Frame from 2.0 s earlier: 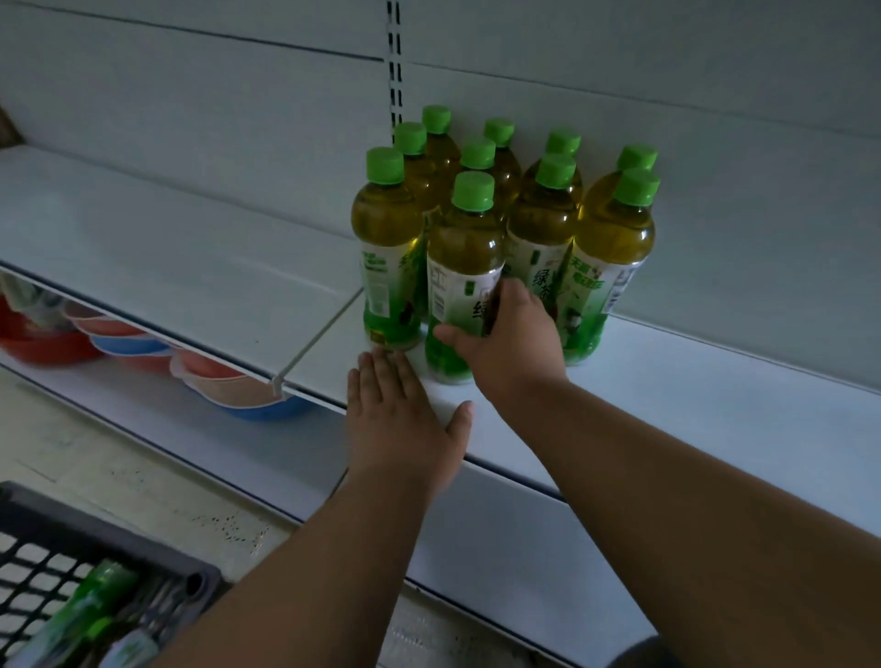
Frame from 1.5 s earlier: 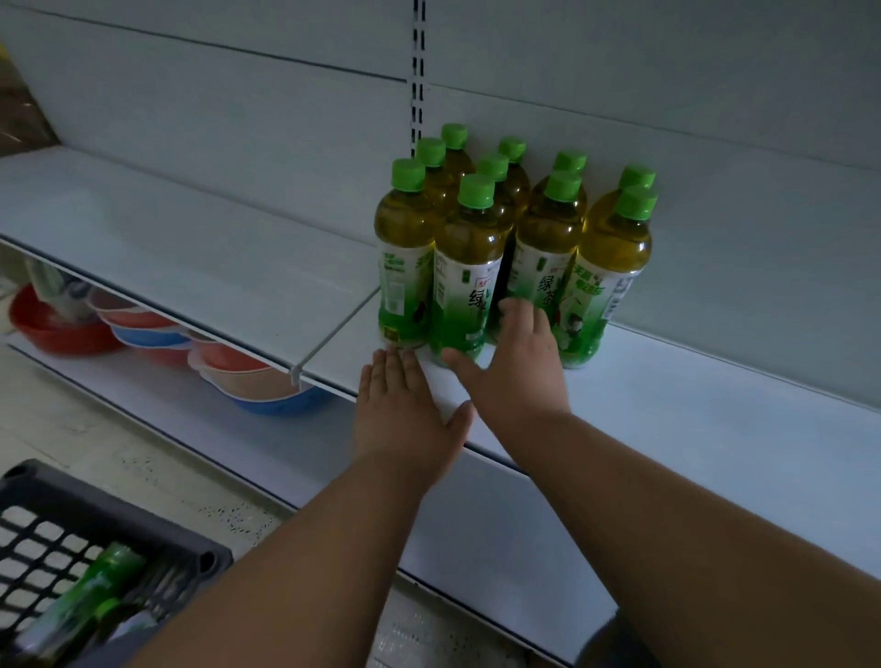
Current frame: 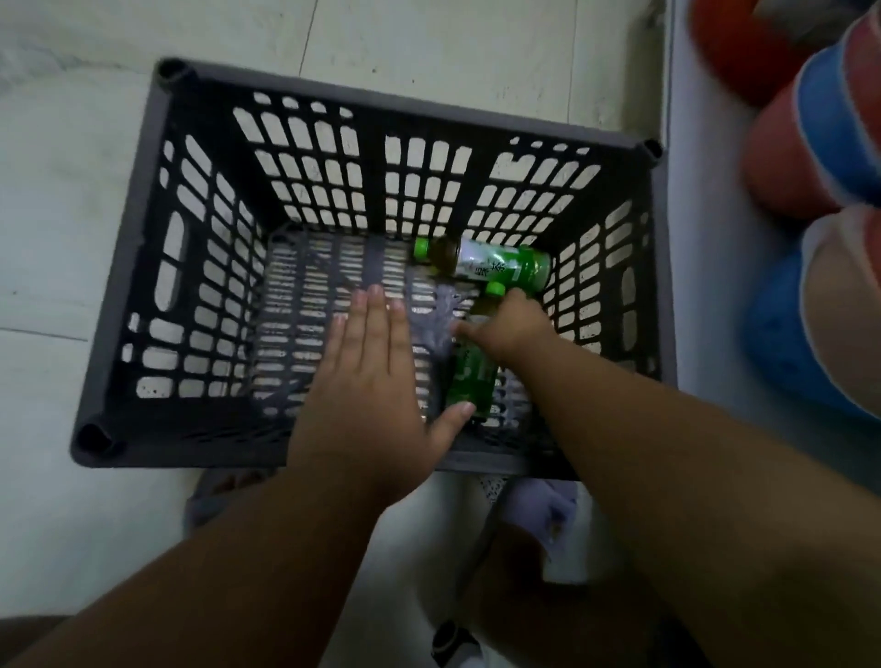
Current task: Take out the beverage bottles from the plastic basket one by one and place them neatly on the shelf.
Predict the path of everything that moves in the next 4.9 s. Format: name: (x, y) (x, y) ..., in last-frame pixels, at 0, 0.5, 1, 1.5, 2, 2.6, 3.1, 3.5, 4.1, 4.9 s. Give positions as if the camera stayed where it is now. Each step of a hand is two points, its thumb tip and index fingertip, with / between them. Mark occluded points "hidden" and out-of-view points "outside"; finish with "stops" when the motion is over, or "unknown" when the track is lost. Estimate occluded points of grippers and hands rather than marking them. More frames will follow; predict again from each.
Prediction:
green tea bottle with green cap: (476, 355) (474, 354) (542, 295) hidden hidden hidden hidden hidden hidden hidden
right hand: (454, 326)/(490, 318) (453, 340)/(484, 306) (519, 236)/(544, 200) unknown

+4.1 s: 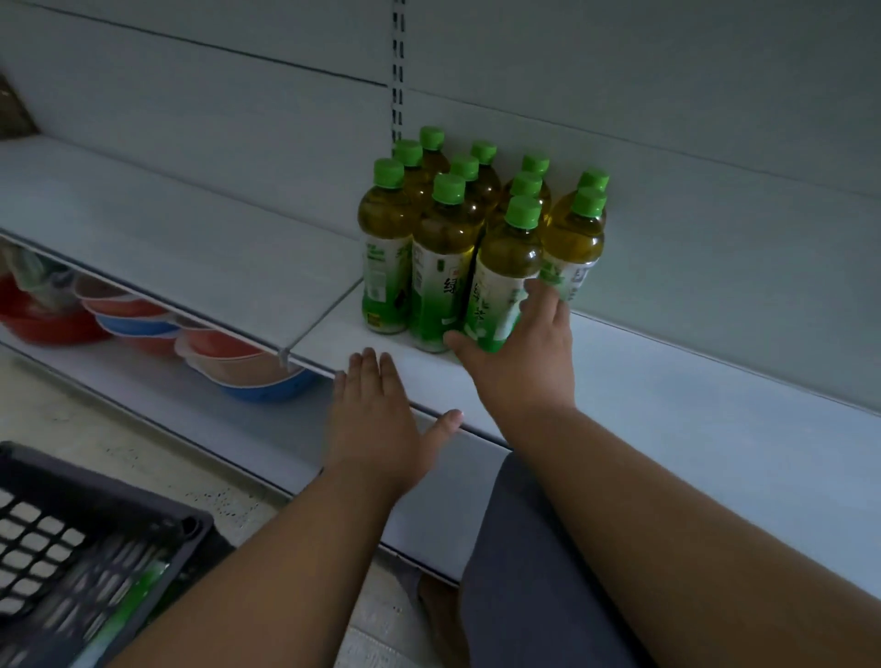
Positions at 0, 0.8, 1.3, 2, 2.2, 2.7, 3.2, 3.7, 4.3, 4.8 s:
green tea bottle with green cap: (121, 614) (121, 614) (76, 628) (110, 666) (63, 638) outside (273, 259) (453, 284) (536, 326) (555, 301)
left hand: (458, 404)/(377, 346) outside outside outside outside outside (289, 359)/(229, 287) (467, 367)/(426, 316) (537, 419)/(455, 361) (537, 415)/(454, 356)
right hand: (447, 336)/(522, 282) outside outside outside outside outside (103, 196)/(167, 119) (405, 239)/(447, 186) (501, 336)/(560, 297) (525, 322)/(579, 290)

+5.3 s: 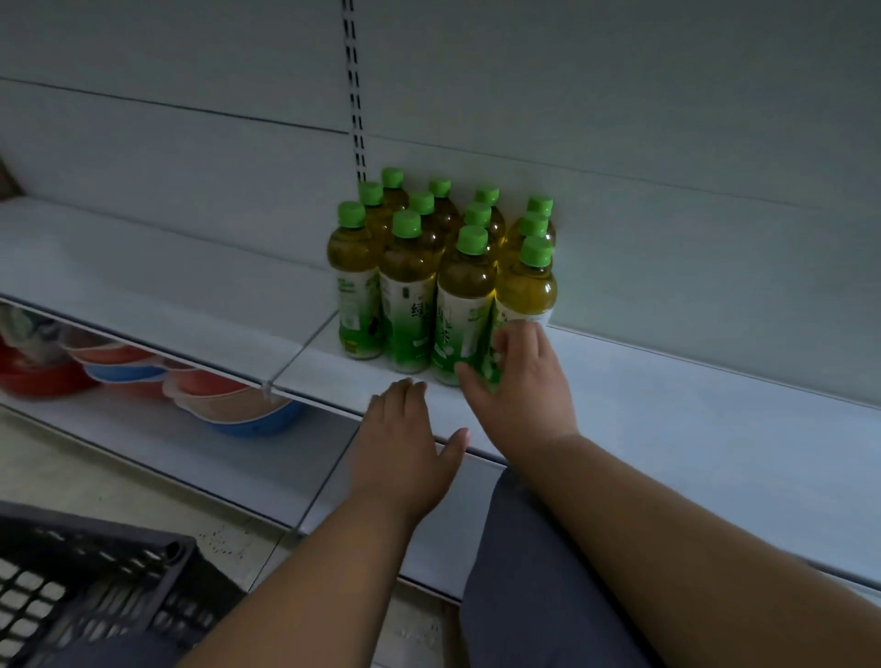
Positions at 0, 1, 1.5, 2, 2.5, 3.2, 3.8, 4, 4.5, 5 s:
green tea bottle with green cap: (357, 281) (357, 281) (357, 281) (357, 281) (357, 281) (357, 281) (345, 277) (340, 275) (338, 273) (342, 281)
green tea bottle with green cap: (377, 229) (377, 229) (368, 231) (358, 226) (358, 226) (350, 220) stops
left hand: (464, 425)/(417, 377) (354, 356)/(350, 282) (362, 361)/(357, 296) (361, 360)/(359, 296) (360, 360)/(360, 297) (361, 362)/(359, 297) (366, 361)/(364, 303) (366, 363)/(364, 304) (366, 360)/(363, 301) (354, 365)/(334, 304)
right hand: (462, 365)/(495, 347) (362, 145)/(354, 152) (360, 208)/(365, 188) (345, 208)/(361, 192) (354, 207)/(367, 188) (315, 169)/(347, 185) (324, 234)/(343, 219) (319, 235)/(340, 220) (322, 236)/(343, 211) (388, 253)/(392, 207)

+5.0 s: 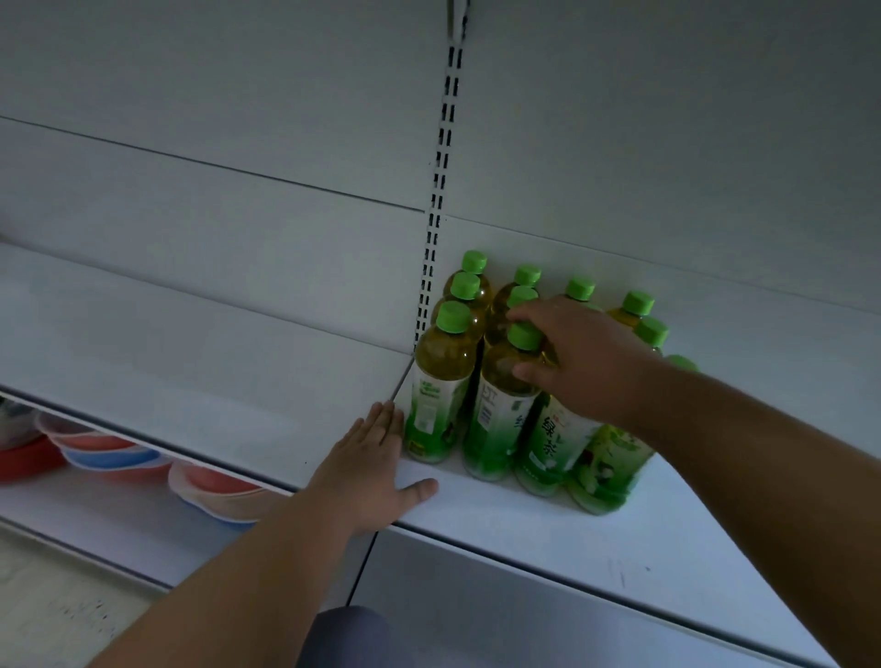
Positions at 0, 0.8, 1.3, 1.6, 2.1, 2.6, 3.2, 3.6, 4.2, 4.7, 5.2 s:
left hand: (436, 477)/(401, 397) (493, 398)/(498, 270) (499, 393)/(504, 264) (494, 392)/(498, 266) (498, 394)/(501, 274) (507, 398)/(496, 289) (543, 360)/(503, 289) (563, 355)/(515, 252) (557, 410)/(548, 276) (559, 411)/(551, 278) (608, 376)/(555, 281)
right hand: (506, 366)/(503, 310) (506, 349)/(521, 335) (519, 301)/(517, 279) (514, 309)/(518, 283) (521, 283)/(521, 276) (503, 352)/(523, 331) (532, 343)/(527, 304) (589, 366)/(588, 332) (572, 379)/(592, 354) (597, 298)/(606, 287) (577, 331)/(572, 306)

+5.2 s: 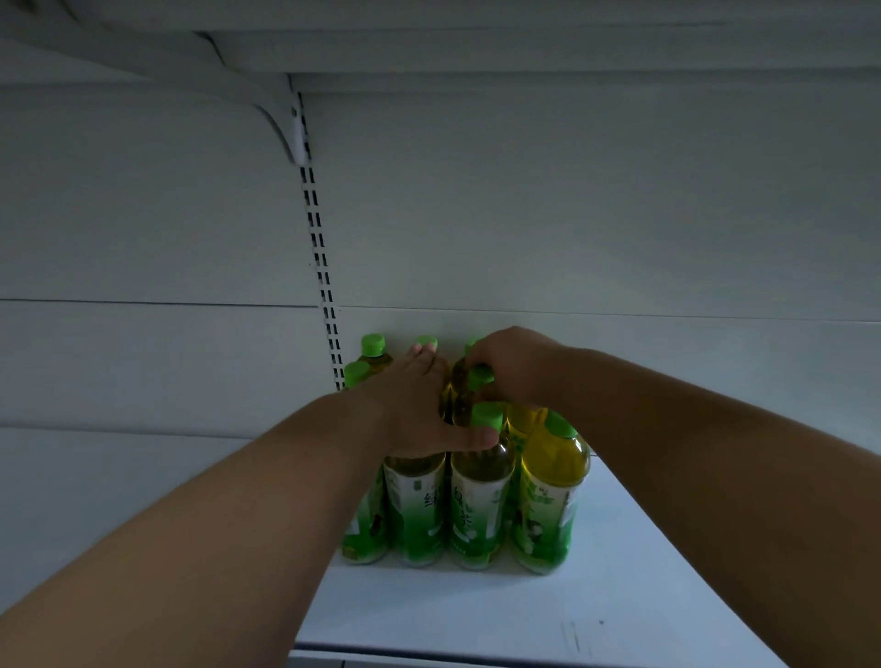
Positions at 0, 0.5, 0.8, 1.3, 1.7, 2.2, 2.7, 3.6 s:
left hand: (493, 441)/(446, 350) (494, 439)/(445, 349) (493, 435)/(444, 350) (545, 404)/(488, 343) (507, 380)/(484, 343) (516, 391)/(481, 340) (539, 407)/(483, 339) (518, 390)/(483, 336)
right hand: (474, 394)/(467, 369) (465, 393)/(462, 369) (490, 368)/(494, 344) (530, 378)/(525, 360) (527, 380)/(528, 372) (523, 382)/(528, 369) (522, 382)/(528, 367) (529, 441)/(538, 419)

